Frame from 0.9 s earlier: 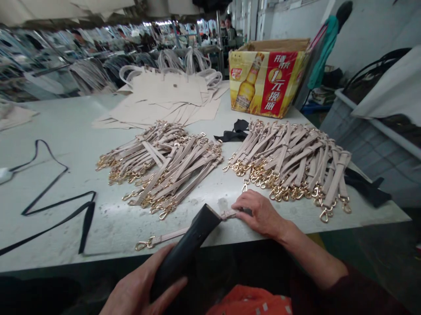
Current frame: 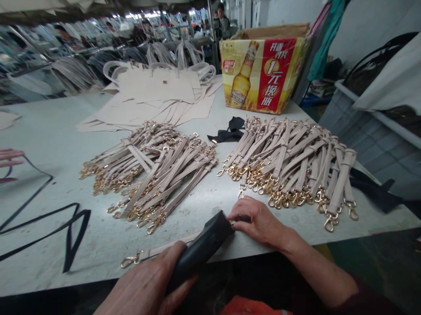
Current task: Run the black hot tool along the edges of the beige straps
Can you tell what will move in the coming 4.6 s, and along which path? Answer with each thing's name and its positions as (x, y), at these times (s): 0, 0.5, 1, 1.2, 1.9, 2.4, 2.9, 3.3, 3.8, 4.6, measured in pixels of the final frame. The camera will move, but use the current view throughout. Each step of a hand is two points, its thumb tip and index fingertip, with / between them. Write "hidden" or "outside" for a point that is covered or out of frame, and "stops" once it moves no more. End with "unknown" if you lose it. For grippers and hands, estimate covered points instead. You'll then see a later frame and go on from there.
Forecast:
black handheld hot tool: (200, 248) (198, 248) (207, 240) (200, 245) (205, 241) (186, 250) (203, 235) (202, 237) (166, 258) (137, 293)
beige strap with gold clasps: (186, 242) (185, 239) (188, 235) (186, 237) (186, 235) (181, 238) (186, 233) (186, 234) (207, 229) (240, 238)
left hand: (190, 276)/(188, 268) (187, 274)/(188, 265) (196, 264)/(197, 265) (191, 265)/(190, 266) (195, 265)/(198, 261) (175, 275)/(180, 265) (189, 261)/(189, 263) (191, 262)/(193, 261) (160, 291)/(159, 291) outside
right hand: (233, 226)/(229, 224) (236, 226)/(226, 211) (242, 223)/(224, 203) (240, 224)/(223, 204) (241, 224)/(225, 206) (240, 225)/(225, 208) (239, 224)/(227, 209) (239, 226)/(228, 213) (245, 221)/(240, 220) (200, 233)/(195, 226)

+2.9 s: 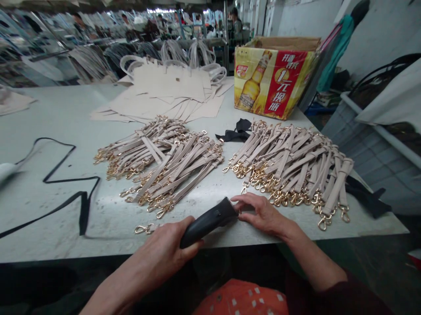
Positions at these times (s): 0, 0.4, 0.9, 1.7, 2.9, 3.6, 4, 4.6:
black handheld hot tool: (208, 222) (207, 224) (175, 238) (147, 267) (146, 274) (151, 264) (159, 252) (159, 251)
beige strap with gold clasps: (192, 220) (192, 221) (213, 216) (242, 227) (245, 241) (226, 222) (228, 220) (229, 219)
left hand: (195, 243)/(194, 245) (197, 243)/(198, 244) (170, 264)/(167, 266) (142, 299)/(146, 287) (142, 308)/(145, 293) (139, 293)/(145, 287) (144, 280)/(145, 276) (144, 275)/(147, 274)
right hand: (240, 217)/(230, 202) (240, 218)/(231, 206) (247, 212)/(243, 211) (206, 220)/(202, 213) (221, 243)/(218, 246) (208, 227)/(202, 228) (207, 229)/(202, 228) (201, 229)/(201, 228)

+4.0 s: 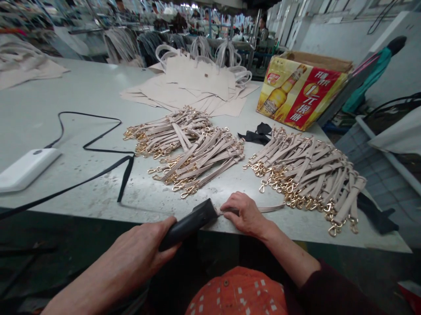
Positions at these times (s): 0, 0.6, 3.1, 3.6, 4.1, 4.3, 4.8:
black handheld hot tool: (188, 225) (189, 224) hidden hidden hidden (176, 217) (182, 214)
left hand: (178, 244)/(175, 243) (178, 241)/(177, 241) (199, 243)/(191, 244) unknown

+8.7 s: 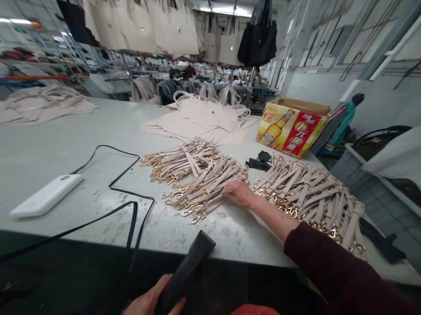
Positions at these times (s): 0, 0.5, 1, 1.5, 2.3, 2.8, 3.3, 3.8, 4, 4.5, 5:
black handheld hot tool: hidden hidden hidden (180, 269) (177, 274) (182, 273) (183, 276) (183, 280) (186, 281) (207, 267) (199, 264)
beige strap with gold clasps: (220, 196) (244, 178) (260, 238) (253, 232) (256, 236) (245, 216) (232, 214) (251, 235) (253, 240) (247, 238) (249, 228)
right hand: (224, 194)/(223, 199) (239, 179)/(237, 182) (246, 236)/(242, 239) (244, 232)/(247, 237) (239, 229)/(245, 233) (233, 216)/(238, 219) (217, 213)/(220, 213) (235, 233)/(239, 233) (238, 237)/(244, 235) (228, 233)/(233, 232) (248, 231)/(248, 232)

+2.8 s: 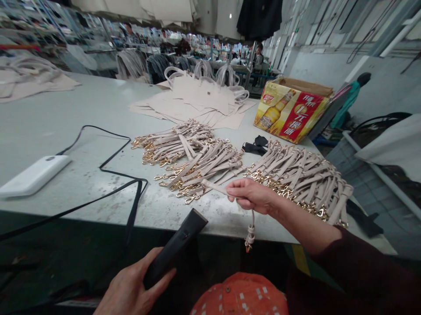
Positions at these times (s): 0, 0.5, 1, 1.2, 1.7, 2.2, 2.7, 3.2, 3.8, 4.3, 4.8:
black handheld hot tool: (176, 247) (177, 249) (178, 253) (180, 253) (200, 241) (193, 239) (184, 241) (199, 224) (201, 219) (183, 211) (191, 214)
beige strap with gold clasps: (237, 196) (224, 194) (243, 214) (245, 219) (239, 216) (241, 207) (237, 213) (242, 215) (244, 216) (242, 214) (239, 217)
left hand: (173, 271)/(171, 266) (172, 273)/(172, 270) (171, 276)/(172, 275) (172, 279)/(173, 278) (187, 269)/(189, 267) (183, 263)/(184, 264) (176, 263)/(177, 262) (187, 240)/(185, 241) (185, 232)/(186, 234) (178, 227)/(172, 231) unknown
right hand: (225, 196)/(230, 199) (209, 194)/(213, 193) (228, 213)/(232, 212) (231, 215)/(236, 214) (220, 211)/(225, 211) (240, 210)/(240, 211) (235, 212)/(233, 215) (230, 214)/(227, 214) (230, 214)/(228, 216) (230, 210)/(228, 214) (230, 219)/(227, 223)

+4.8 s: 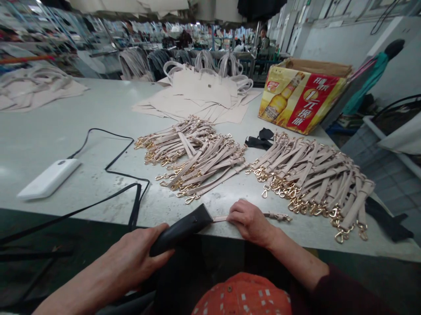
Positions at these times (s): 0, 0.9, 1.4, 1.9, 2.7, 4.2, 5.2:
black handheld hot tool: (189, 215) (204, 219) (194, 224) (210, 224) (234, 224) (231, 213) (229, 220)
beige strap with gold clasps: (240, 217) (241, 217) (242, 217) (223, 213) (214, 215) (218, 209) (215, 210)
right hand: (230, 220)/(228, 224) (232, 219)/(234, 222) (233, 219)/(233, 224) (211, 219)/(212, 220) (256, 219)/(252, 215) (258, 219)/(254, 205) (259, 219)/(255, 206)

